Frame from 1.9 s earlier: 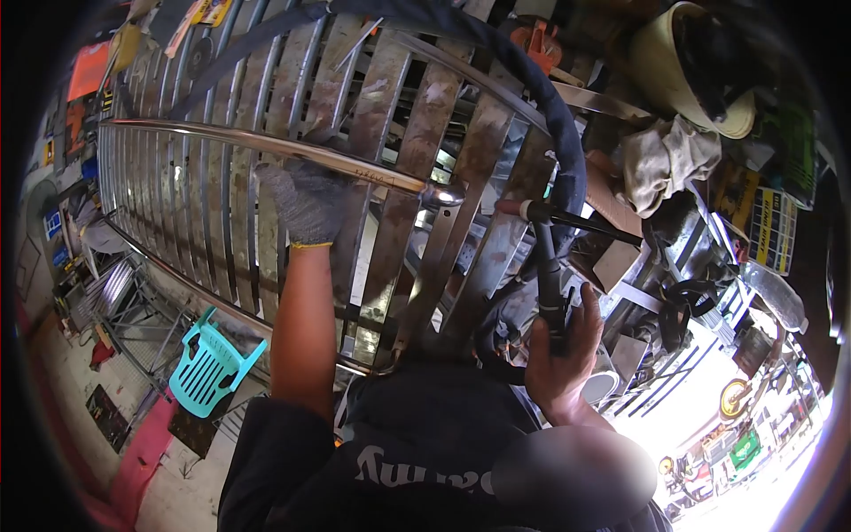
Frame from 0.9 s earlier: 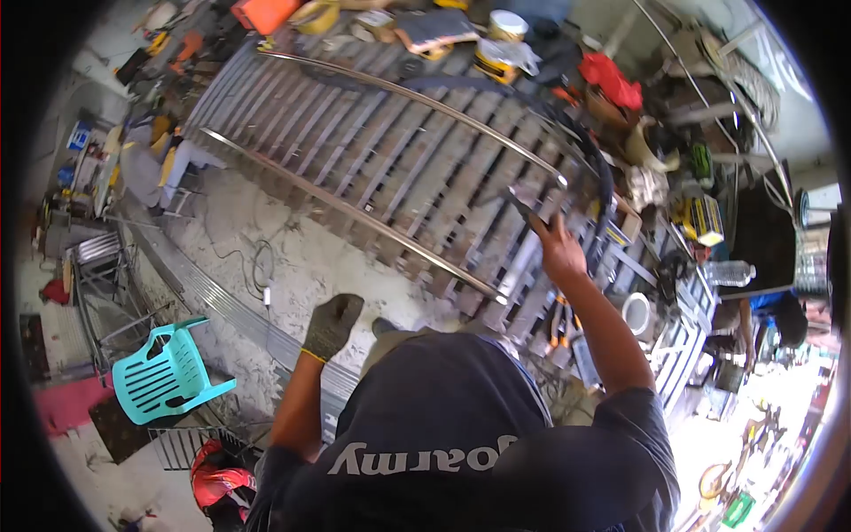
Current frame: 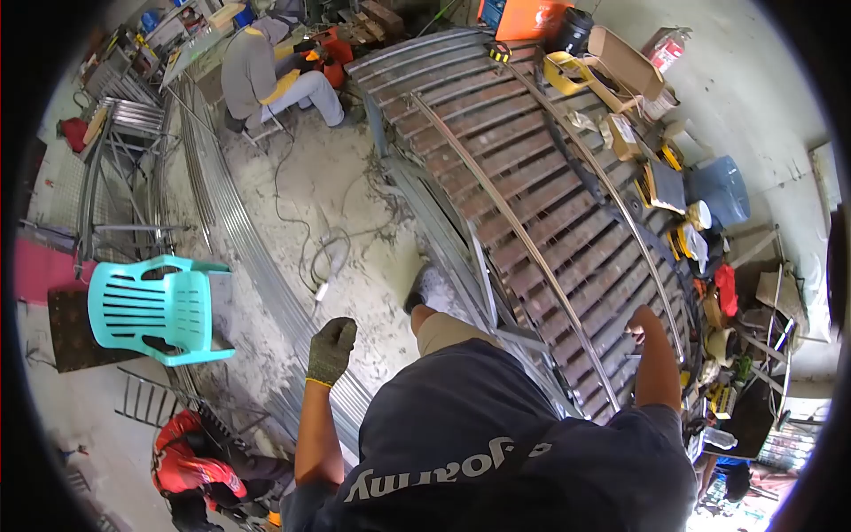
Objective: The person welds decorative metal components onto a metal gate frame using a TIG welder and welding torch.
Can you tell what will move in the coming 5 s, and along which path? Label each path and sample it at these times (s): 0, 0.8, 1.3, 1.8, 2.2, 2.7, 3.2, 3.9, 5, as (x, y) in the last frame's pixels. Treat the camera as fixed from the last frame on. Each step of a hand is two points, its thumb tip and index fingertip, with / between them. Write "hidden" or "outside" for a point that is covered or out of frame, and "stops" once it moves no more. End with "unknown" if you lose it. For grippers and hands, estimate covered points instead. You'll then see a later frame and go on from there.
long steel tube with bent ends: (614, 197) (614, 197) (614, 197) (582, 192) (576, 203) (580, 206) (578, 207) (576, 210) (573, 195)
left hand: (353, 324)/(352, 324) (411, 72)/(406, 65) (477, 71)/(480, 63) (490, 70)/(499, 61) (490, 69)/(500, 62) (490, 69)/(500, 63) (490, 69)/(499, 64) (487, 69)/(497, 65) (490, 65)/(499, 58)
right hand: (625, 332)/(629, 334) (530, 167)/(538, 161) (498, 115)/(509, 123) (517, 81)/(514, 88) (532, 86)/(525, 88) (532, 91)/(527, 91) (532, 90)/(526, 91) (528, 93)/(522, 93) (521, 82)/(517, 93)

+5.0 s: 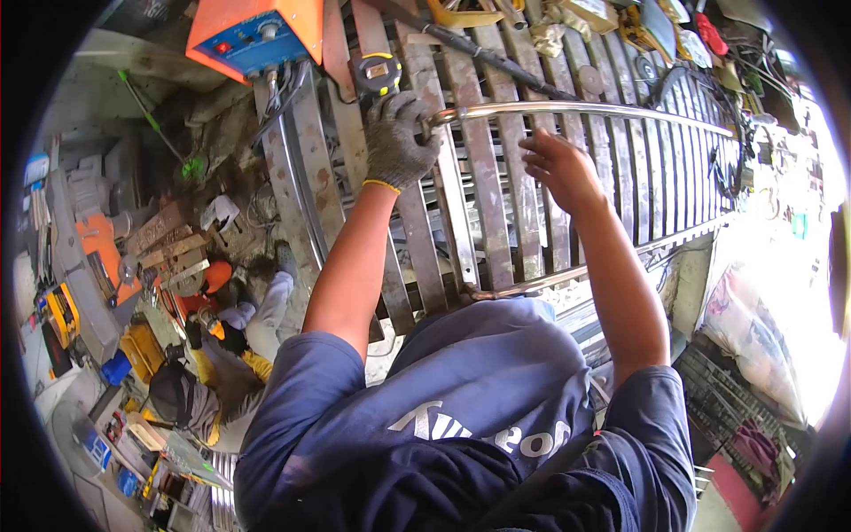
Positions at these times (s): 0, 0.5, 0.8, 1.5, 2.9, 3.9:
black TIG welding torch with hose: hidden hidden (718, 172) (718, 172) (719, 169) (745, 154)
long steel tube with bent ends: (592, 108) (594, 76) (594, 76) (594, 76) (594, 76) (660, 120)
left hand: (436, 130)/(427, 106) (412, 155)/(400, 124) (509, 181)/(501, 144) (717, 255)/(725, 241) (685, 171)/(677, 166) (725, 126)/(706, 130)
right hand: (543, 131)/(531, 135) (664, 333)/(657, 311) (653, 341)/(648, 328) (704, 348)/(706, 340) (725, 187)/(726, 175) (747, 170)/(748, 154)

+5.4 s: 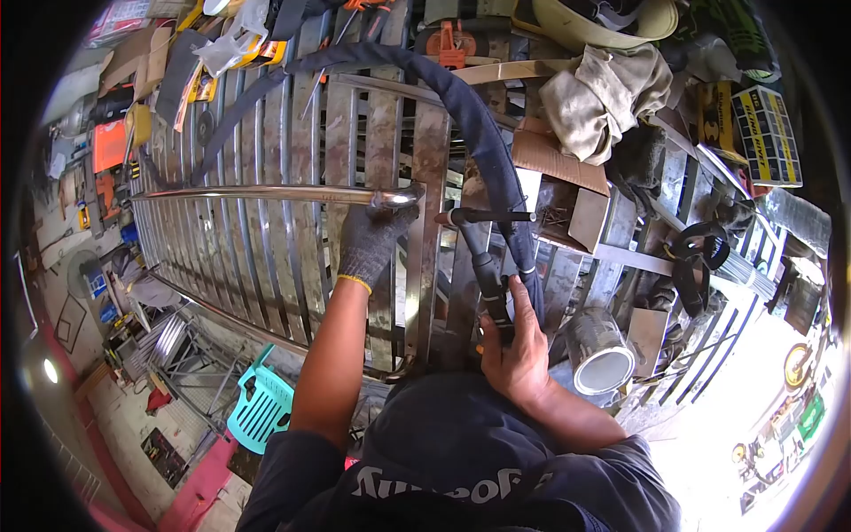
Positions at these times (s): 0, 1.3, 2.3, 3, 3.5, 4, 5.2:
black TIG welding torch with hose: (484, 266) (494, 275) (470, 340) (469, 333) (566, 319) (488, 258) (477, 262)
long steel tube with bent ends: (266, 192) (240, 226) outside outside outside (242, 223) (234, 230)
small open yellow cardboard box: (561, 194) (561, 194) (606, 203) (733, 133) (709, 134) stops
left hand: (415, 207)/(401, 205) (374, 217)/(375, 181) (579, 248)/(576, 228) (696, 173)/(699, 155) (458, 270)/(431, 212) (306, 190)/(320, 192) (307, 174)/(333, 183)
right hand: (486, 324)/(518, 276) (500, 298)/(528, 248) (478, 369)/(498, 328) (492, 387)/(507, 352) (548, 345)/(586, 297) (489, 287)/(519, 242) (489, 276)/(514, 233)

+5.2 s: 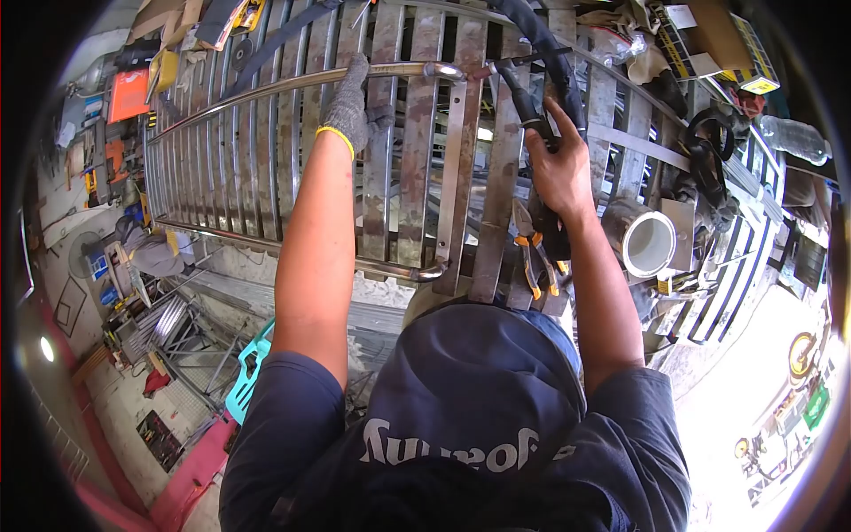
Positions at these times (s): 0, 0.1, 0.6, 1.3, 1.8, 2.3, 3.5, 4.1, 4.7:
black TIG welding torch with hose: (525, 104) (524, 104) (523, 102) (523, 102) (530, 102) (544, 110) (465, 143) hidden (66, 242)
long steel tube with bent ends: (286, 84) (285, 84) (286, 87) (286, 85) (283, 86) (289, 88) (276, 67) stops
left hand: (361, 54)/(377, 77) (361, 54)/(378, 76) (364, 58)/(370, 74) (363, 58)/(373, 73) (362, 57)/(377, 79) (359, 56)/(380, 87) (323, 264)/(280, 229) (293, 382)/(282, 380) (228, 337)/(219, 336)
right hand: (532, 135)/(549, 107) (533, 133)/(550, 105) (532, 132)/(548, 103) (533, 133)/(547, 101) (535, 135)/(565, 100) (540, 143)/(574, 111) (481, 189)/(507, 112) unknown

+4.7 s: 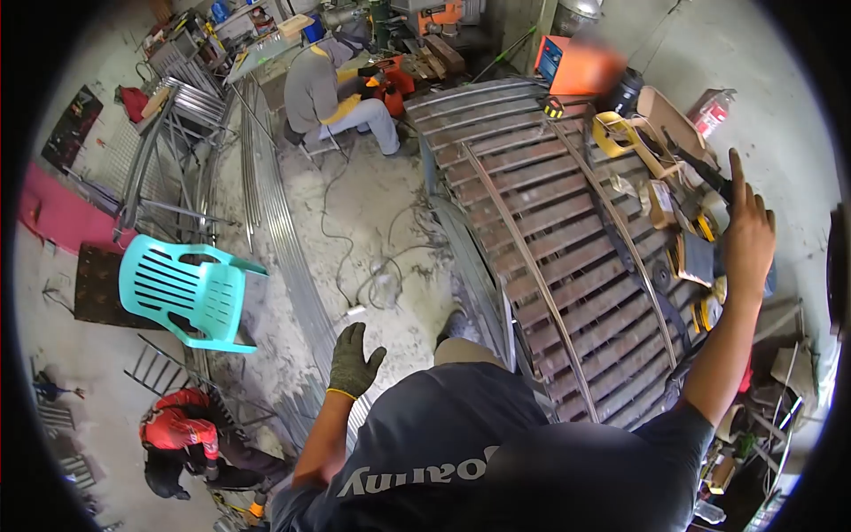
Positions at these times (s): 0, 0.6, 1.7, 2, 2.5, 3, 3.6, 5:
black TIG welding torch with hose: (707, 173) (672, 148) (563, 203) (562, 199) (561, 185) (621, 131) (565, 61) (549, 104)
long steel tube with bent ends: (609, 210) (609, 210) (590, 169) (586, 154) (583, 137) (581, 136) (575, 144) (569, 146)
left hand: (384, 350)/(361, 324) (417, 154)/(411, 146) (540, 124)/(546, 117) (543, 122)/(548, 116) (542, 122)/(548, 119) (539, 138)/(556, 137) (546, 147)/(570, 144) (524, 157)/(569, 141)
right hand: (745, 210)/(736, 151) (706, 178)/(695, 131) (557, 204)/(565, 205) (559, 197)/(568, 198) (561, 183)/(569, 181) (621, 129)/(633, 119) (573, 65)/(566, 51) (556, 100)/(557, 98)

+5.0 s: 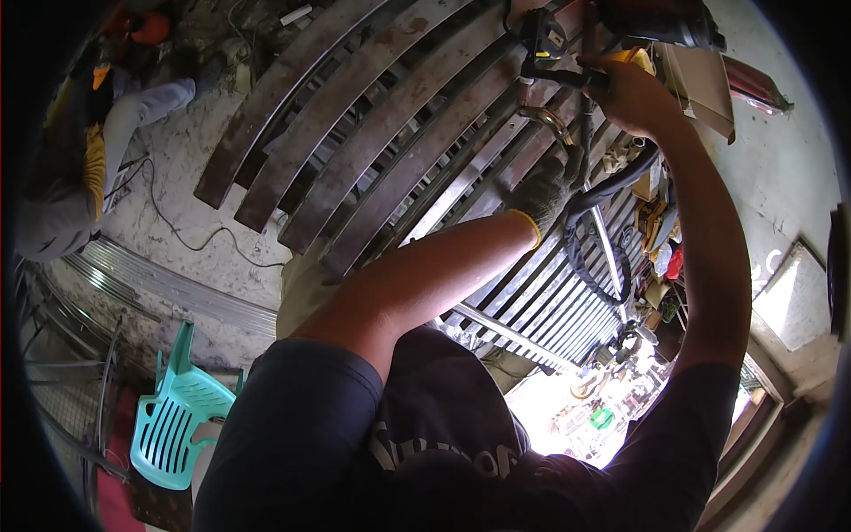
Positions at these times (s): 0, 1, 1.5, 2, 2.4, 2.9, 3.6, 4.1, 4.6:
black TIG welding torch with hose: (564, 77) (557, 71) (552, 67) (532, 61) (534, 66) (534, 64) (532, 67) (532, 68) (546, 70)
right hand: (590, 87)/(581, 60) (585, 78)/(575, 53) (581, 70)/(567, 47) (562, 53)/(548, 38) (566, 64)/(553, 44) (566, 65)/(564, 50) (564, 66)/(564, 49) (567, 70)/(562, 51) (579, 76)/(563, 49)

